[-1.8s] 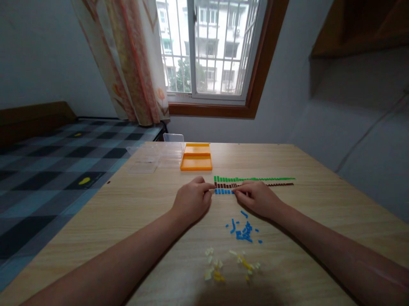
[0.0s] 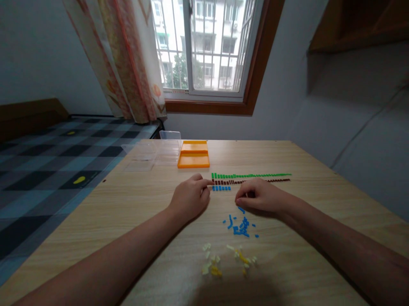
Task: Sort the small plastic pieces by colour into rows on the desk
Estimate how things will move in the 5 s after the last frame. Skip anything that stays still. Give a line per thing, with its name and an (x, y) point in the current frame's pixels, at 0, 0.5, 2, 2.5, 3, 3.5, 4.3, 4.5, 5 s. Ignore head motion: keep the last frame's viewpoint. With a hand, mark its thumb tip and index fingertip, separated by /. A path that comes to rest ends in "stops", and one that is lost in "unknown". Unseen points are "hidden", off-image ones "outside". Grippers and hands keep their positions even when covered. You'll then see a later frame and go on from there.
small blue plastic piece: hidden hidden hidden hidden (245, 223) (237, 195) (233, 190) stops
left hand: (208, 188)/(214, 186) (214, 210)/(225, 213) (218, 201)/(221, 201) (218, 201)/(219, 203) (217, 202)/(218, 204) stops
right hand: (239, 202)/(238, 206) (240, 206)/(239, 208) (239, 198)/(238, 202) (242, 230)/(236, 229) (245, 217)/(241, 221) (241, 194)/(236, 196) (237, 191)/(233, 193) stops

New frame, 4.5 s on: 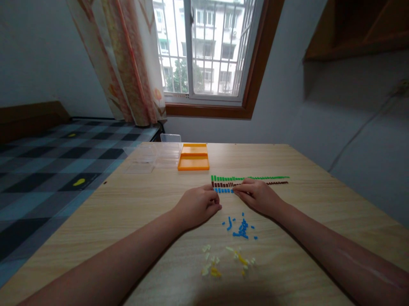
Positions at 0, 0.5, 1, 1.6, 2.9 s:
right hand: (237, 192)/(232, 194) (238, 192)/(234, 195) (236, 192)/(232, 195) (236, 192)/(233, 196) (254, 211)/(244, 218)

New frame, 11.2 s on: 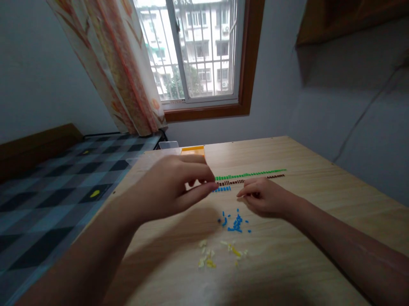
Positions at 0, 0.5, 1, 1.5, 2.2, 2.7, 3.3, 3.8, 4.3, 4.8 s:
thin blue plastic piece: (226, 220) (226, 220) (226, 220) (226, 220) (226, 220) (227, 219) (227, 208) (230, 207) stops
right hand: (244, 198)/(237, 201) (243, 211)/(243, 212) (242, 205)/(246, 205) (246, 207)/(238, 210) (245, 211)/(241, 214) (237, 220)/(229, 222) (233, 208)/(229, 212) (235, 201)/(230, 205) (240, 203)/(234, 207) (240, 205)/(234, 209)

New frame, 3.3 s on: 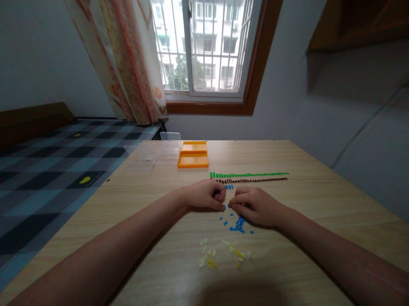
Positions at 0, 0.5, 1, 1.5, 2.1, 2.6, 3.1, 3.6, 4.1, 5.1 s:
small blue plastic piece: hidden hidden hidden hidden hidden (240, 222) (239, 222) (244, 202) (243, 201) (238, 191)
right hand: (235, 207)/(230, 211) (237, 200)/(231, 204) (242, 203)/(236, 206) (242, 204)/(235, 208) (244, 207)/(238, 211) (251, 224)/(240, 228) (246, 221)/(239, 227) (247, 205)/(245, 208) (247, 199)/(240, 200) (240, 190)/(239, 193)

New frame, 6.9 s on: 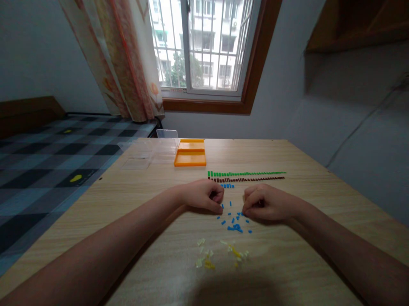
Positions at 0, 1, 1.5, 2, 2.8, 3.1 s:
small blue plastic piece: (243, 214) (236, 187) stops
left hand: (222, 214)/(213, 204) (222, 214)/(213, 203) (223, 205)/(210, 197) (224, 206)/(211, 196) (219, 213)/(210, 201) (205, 221)/(200, 213)
right hand: (246, 214)/(245, 219) (238, 186)/(236, 189) (239, 186)/(236, 189) (236, 206)/(231, 208) (239, 218)/(231, 220) (234, 232)/(227, 232)

